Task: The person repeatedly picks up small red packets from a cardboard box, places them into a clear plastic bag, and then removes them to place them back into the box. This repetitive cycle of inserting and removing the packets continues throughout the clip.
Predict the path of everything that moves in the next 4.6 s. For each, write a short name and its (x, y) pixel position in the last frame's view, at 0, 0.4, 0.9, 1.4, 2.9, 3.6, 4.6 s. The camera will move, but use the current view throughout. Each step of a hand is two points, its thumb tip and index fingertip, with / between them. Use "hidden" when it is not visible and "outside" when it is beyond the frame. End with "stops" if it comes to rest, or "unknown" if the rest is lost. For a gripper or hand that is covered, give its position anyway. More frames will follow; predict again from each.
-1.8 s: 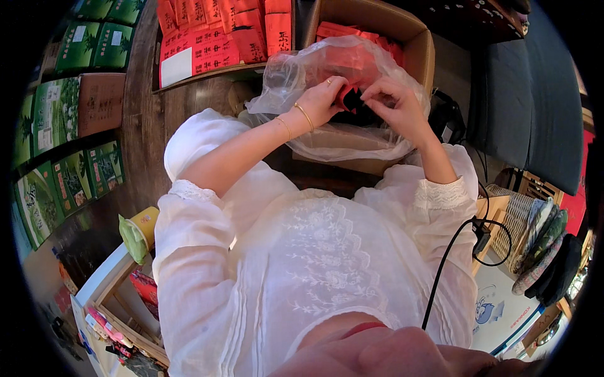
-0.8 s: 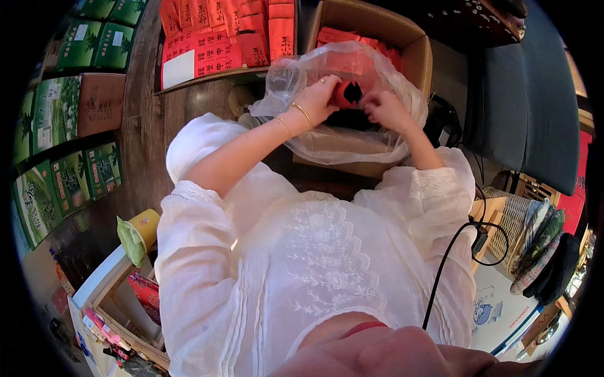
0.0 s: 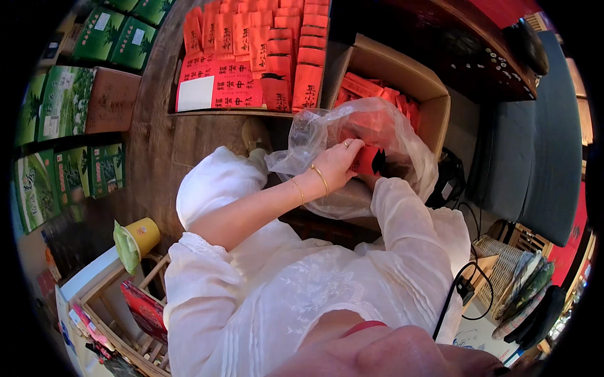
red tea packet with black characters: (366, 160) (370, 161) (376, 159) (363, 154) (359, 159) (374, 158) (241, 34)
left hand: (354, 171)/(361, 145) (355, 171)/(362, 145) (360, 173)/(367, 145) (347, 172)/(355, 148) (342, 170)/(353, 148) (359, 182)/(365, 144) (258, 62)/(226, 47)
right hand: (356, 170)/(356, 165) (355, 168)/(356, 161) (353, 168)/(355, 157) (382, 172)/(384, 160) (386, 173)/(386, 164) (386, 175)/(391, 169) (427, 156)/(414, 152)

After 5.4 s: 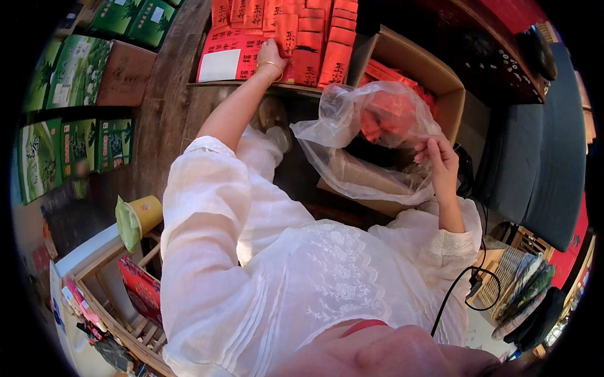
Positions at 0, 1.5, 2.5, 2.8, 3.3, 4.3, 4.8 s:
red tea packet with black characters: hidden (385, 74) (410, 132) (414, 136) (409, 155) (375, 131) (379, 129)
left hand: (288, 58)/(274, 44) (355, 179)/(364, 171) (408, 164)/(415, 124) (400, 161)/(407, 131) (395, 166)/(399, 146) (366, 142)/(372, 119) (370, 140)/(375, 117)
right hand: (430, 140)/(420, 138) (394, 83)/(400, 77) (423, 142)/(415, 126) (446, 160)/(459, 137) (424, 183)/(414, 163) (367, 163)/(364, 157) (357, 160)/(355, 154)

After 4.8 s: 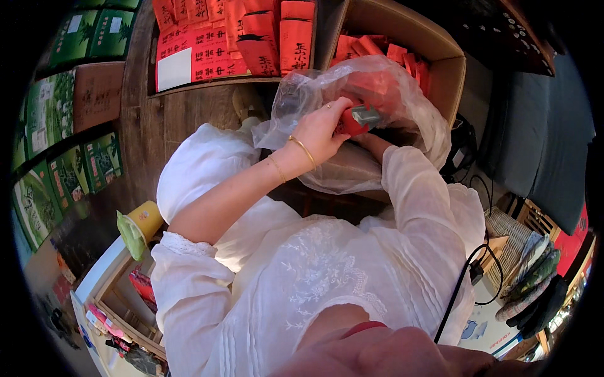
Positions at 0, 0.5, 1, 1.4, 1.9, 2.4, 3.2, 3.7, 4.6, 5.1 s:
red tea packet with black characters: (357, 120) (356, 120) (363, 125) (364, 128) (364, 127) (365, 127) (368, 130) (369, 134) (372, 124) (366, 121)
left hand: (347, 134)/(349, 106) (349, 135)/(351, 107) (349, 138)/(356, 112) (347, 139)/(358, 114) (346, 138)/(358, 113) (349, 139)/(357, 113) (351, 144)/(357, 117) (352, 148)/(359, 119) (354, 139)/(361, 111) (349, 136)/(355, 109)
right hand: (347, 138)/(344, 131) (341, 131)/(338, 124) (389, 137)/(388, 124) (391, 143)/(389, 129) (402, 138)/(391, 124) (403, 138)/(387, 125) (360, 134)/(357, 130) (360, 132)/(359, 127) (365, 135)/(368, 125) (403, 126)/(403, 115)

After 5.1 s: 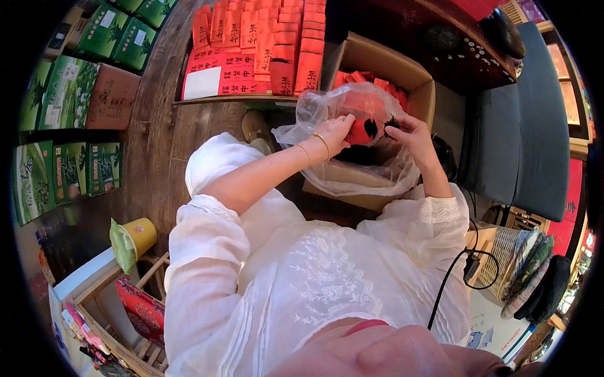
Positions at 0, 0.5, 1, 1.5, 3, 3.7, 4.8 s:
red tea packet with black characters: (361, 131) (359, 132) (358, 135) (360, 135) (363, 135) (366, 140) (285, 23)
left hand: (347, 144)/(352, 121) (347, 144)/(353, 123) (346, 146)/(354, 124) (348, 150)/(353, 125) (354, 150)/(355, 125) (354, 150)/(361, 128) (299, 48)/(275, 29)
right hand: (389, 128)/(389, 122) (390, 130)/(389, 121) (389, 137)/(377, 126) (385, 138)/(383, 128) (378, 143)/(379, 134) (383, 136)/(383, 128) (404, 119)/(402, 129)

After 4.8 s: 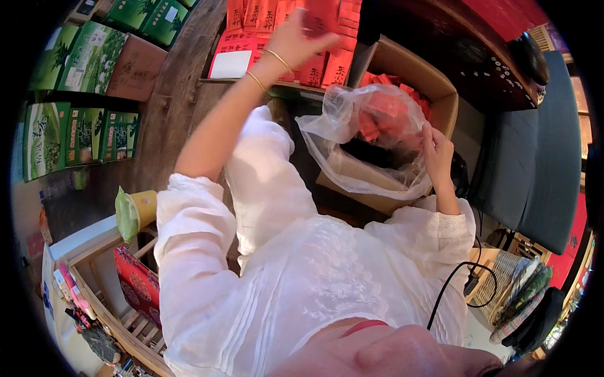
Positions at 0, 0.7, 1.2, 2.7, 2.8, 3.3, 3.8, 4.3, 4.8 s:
red tea packet with black characters: (320, 17) (293, 55) (295, 40) stops
red tea packet with black characters: hidden hidden hidden (390, 81) (397, 81) (412, 82) (409, 122) (395, 118) (396, 116)
left hand: (332, 42)/(310, 21) (293, 74)/(279, 56) (298, 64)/(288, 51) (359, 156)/(368, 143) (361, 157)/(371, 144) (376, 141)/(381, 125) (397, 107)/(415, 115) (390, 113)/(394, 119) (392, 120)/(392, 117)
right hand: (425, 126)/(422, 135) (408, 130)/(413, 138) (407, 133)/(409, 135) (390, 86)/(396, 82) (394, 84)/(400, 81) (416, 74)/(416, 77) (430, 100)/(414, 93) (426, 127)/(424, 106) (430, 135)/(423, 117)

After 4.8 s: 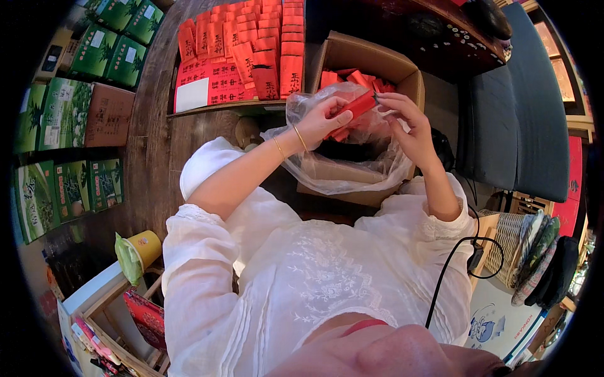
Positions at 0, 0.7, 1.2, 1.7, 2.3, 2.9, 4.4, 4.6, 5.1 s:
red tea packet with black characters: (355, 109) (364, 134) (338, 123) (339, 120) (344, 119) (344, 117) (353, 135) stops
left hand: (352, 115)/(352, 111) (352, 145)/(353, 127) (334, 137)/(331, 111) (333, 134)/(333, 109) (337, 133)/(337, 109) (338, 132)/(337, 105) (341, 146)/(347, 123) stops
right hand: (393, 120)/(381, 103) (396, 132)/(383, 127) (355, 156)/(351, 157) (338, 155)/(335, 147) (333, 153)/(331, 145) (328, 153)/(327, 144) (376, 136)/(367, 125) stops

